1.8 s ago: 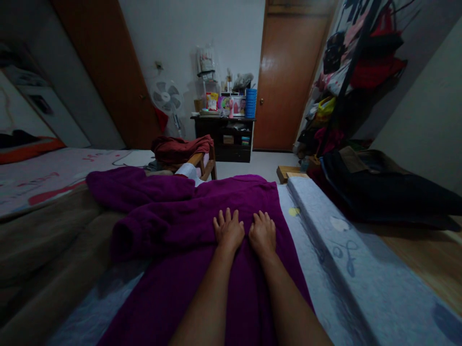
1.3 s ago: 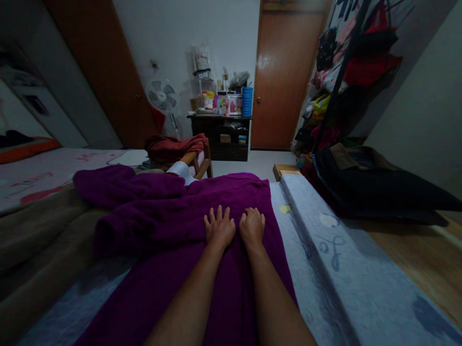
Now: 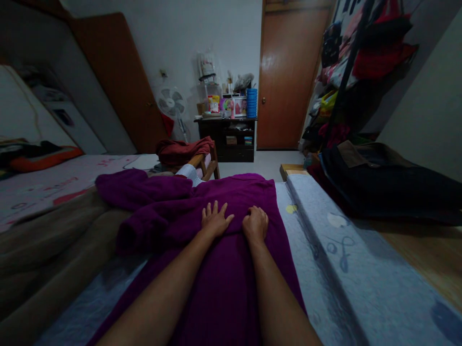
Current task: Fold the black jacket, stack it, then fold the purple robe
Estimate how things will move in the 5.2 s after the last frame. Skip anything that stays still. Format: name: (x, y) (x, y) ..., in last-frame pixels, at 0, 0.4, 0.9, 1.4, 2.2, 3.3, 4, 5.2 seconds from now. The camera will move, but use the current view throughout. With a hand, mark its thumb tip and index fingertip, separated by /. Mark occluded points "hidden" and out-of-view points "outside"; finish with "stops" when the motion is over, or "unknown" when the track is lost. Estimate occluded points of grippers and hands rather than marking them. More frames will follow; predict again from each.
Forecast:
purple fleece robe: (217, 235) (220, 239) (208, 252) (201, 258) (203, 258) (206, 253) (207, 246) (205, 240)
left hand: (234, 214)/(226, 203) (224, 218)/(220, 208) (171, 255)/(168, 236) (148, 260)/(137, 239) (146, 229)/(131, 216) (196, 242)/(189, 230) (204, 240)/(197, 226) (234, 261)/(234, 239)
right hand: (250, 217)/(248, 209) (251, 217)/(248, 210) (251, 215)/(249, 209) (216, 234)/(210, 233) (219, 230)/(212, 226) (230, 222)/(231, 210) (234, 216)/(235, 203) (250, 217)/(252, 207)

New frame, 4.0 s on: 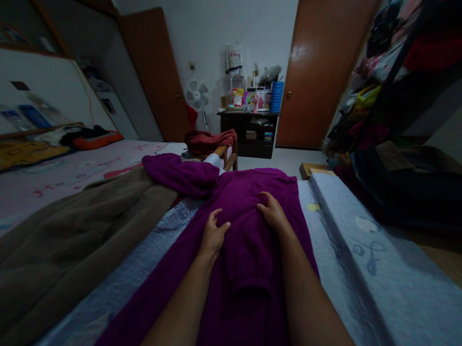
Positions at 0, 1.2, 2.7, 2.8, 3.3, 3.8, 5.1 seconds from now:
purple fleece robe: (231, 229) (228, 224) (228, 221) (228, 220) (229, 219) (226, 224) (226, 248)
left hand: (228, 223)/(223, 210) (256, 245)/(257, 226) (257, 247)/(256, 228) (256, 247)/(257, 228) (256, 248)/(257, 228) (243, 229)/(245, 220) (237, 218)/(235, 215)
right hand: (257, 206)/(258, 194) (272, 209)/(273, 200) (281, 197)/(286, 194) (280, 192)/(285, 186) (276, 191)/(283, 183) (281, 192)/(281, 184) (297, 287)/(293, 266)

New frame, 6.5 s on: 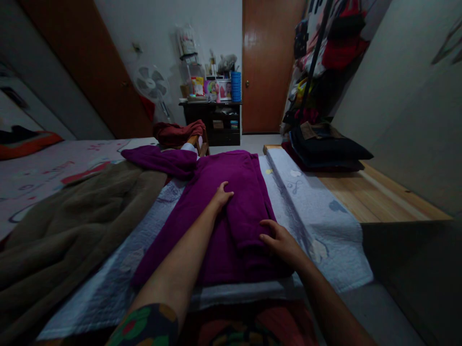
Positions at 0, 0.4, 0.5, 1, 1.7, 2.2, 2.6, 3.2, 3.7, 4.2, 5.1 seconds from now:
purple fleece robe: (217, 202) (216, 202) (217, 202) (218, 203) (218, 203) (218, 199) (217, 197) (218, 190) (217, 186) stops
left hand: (235, 192)/(228, 183) (239, 199)/(228, 186) (241, 206)/(229, 191) (247, 237)/(243, 216) (257, 244)/(260, 228) (248, 224)/(253, 219) (241, 194)/(246, 186) (250, 186)/(249, 176) (251, 188)/(252, 180) (252, 186)/(250, 176) (252, 189)/(245, 175)
right hand: (261, 236)/(259, 224) (262, 236)/(261, 225) (262, 235)/(261, 225) (261, 237)/(261, 222) (267, 235)/(259, 221) (268, 228)/(257, 220) (252, 206)/(250, 194) (251, 210)/(250, 198) (251, 164)/(251, 161) (247, 159)/(246, 156) (240, 163)/(244, 157)

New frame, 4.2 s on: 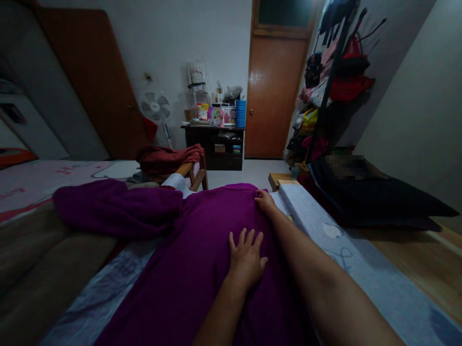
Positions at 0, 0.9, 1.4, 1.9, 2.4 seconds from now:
right hand: (256, 199)/(253, 194) (245, 206)/(251, 196) (245, 201)/(255, 193) (246, 202)/(256, 194) (249, 199)/(255, 193)

